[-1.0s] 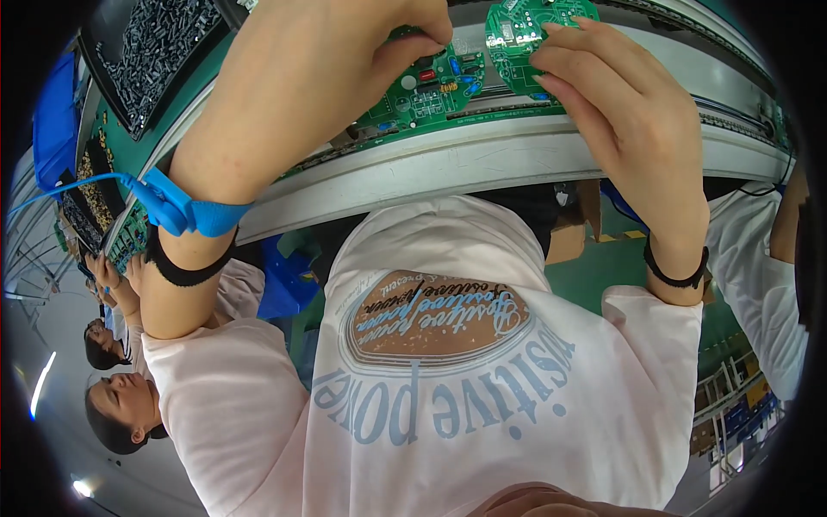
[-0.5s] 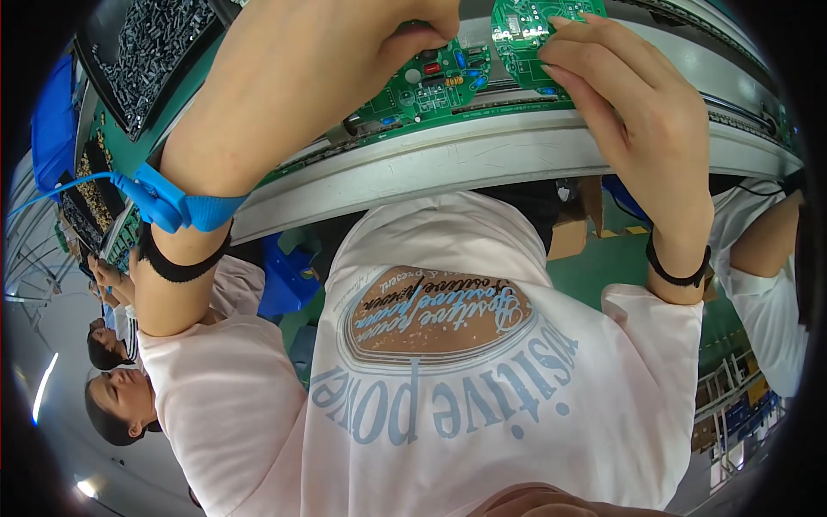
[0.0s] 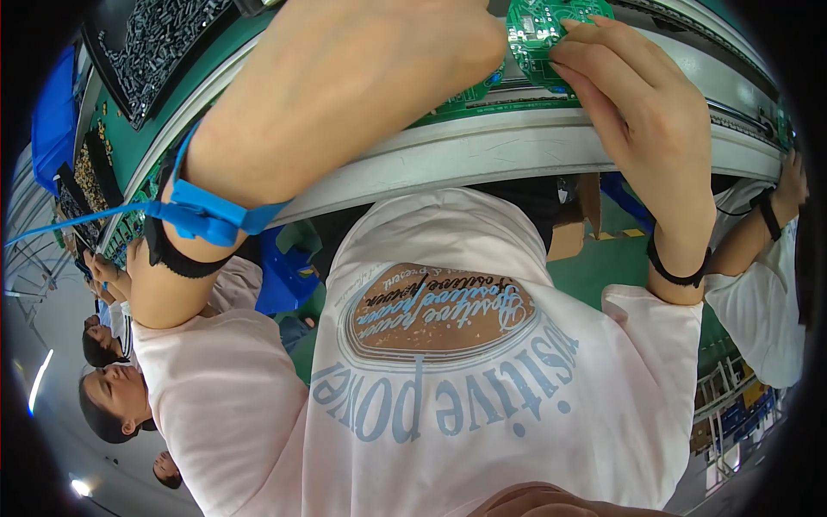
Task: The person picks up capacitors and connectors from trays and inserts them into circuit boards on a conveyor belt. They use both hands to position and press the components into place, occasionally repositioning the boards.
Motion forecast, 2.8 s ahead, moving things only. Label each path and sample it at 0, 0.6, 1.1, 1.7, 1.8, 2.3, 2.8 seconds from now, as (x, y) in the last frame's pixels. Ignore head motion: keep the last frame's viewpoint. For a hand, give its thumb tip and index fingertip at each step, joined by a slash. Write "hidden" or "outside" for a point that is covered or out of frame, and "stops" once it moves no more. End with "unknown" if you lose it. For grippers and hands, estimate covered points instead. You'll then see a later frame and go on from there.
round green circuit board: (556, 39) (653, 58) stops
round green circuit board: (446, 88) (446, 88) (373, 78) (404, 77) stops
round green circuit board: hidden (199, 169) (279, 117) (296, 115) stops
small black capacitor: hidden hidden hidden outside outside (516, 11) (454, 22)
left hand: (450, 51)/(450, 42) (201, 165)/(169, 137) (347, 145)/(306, 82) outside outside unknown
right hand: (574, 72)/(559, 48) (729, 92)/(729, 74) unknown

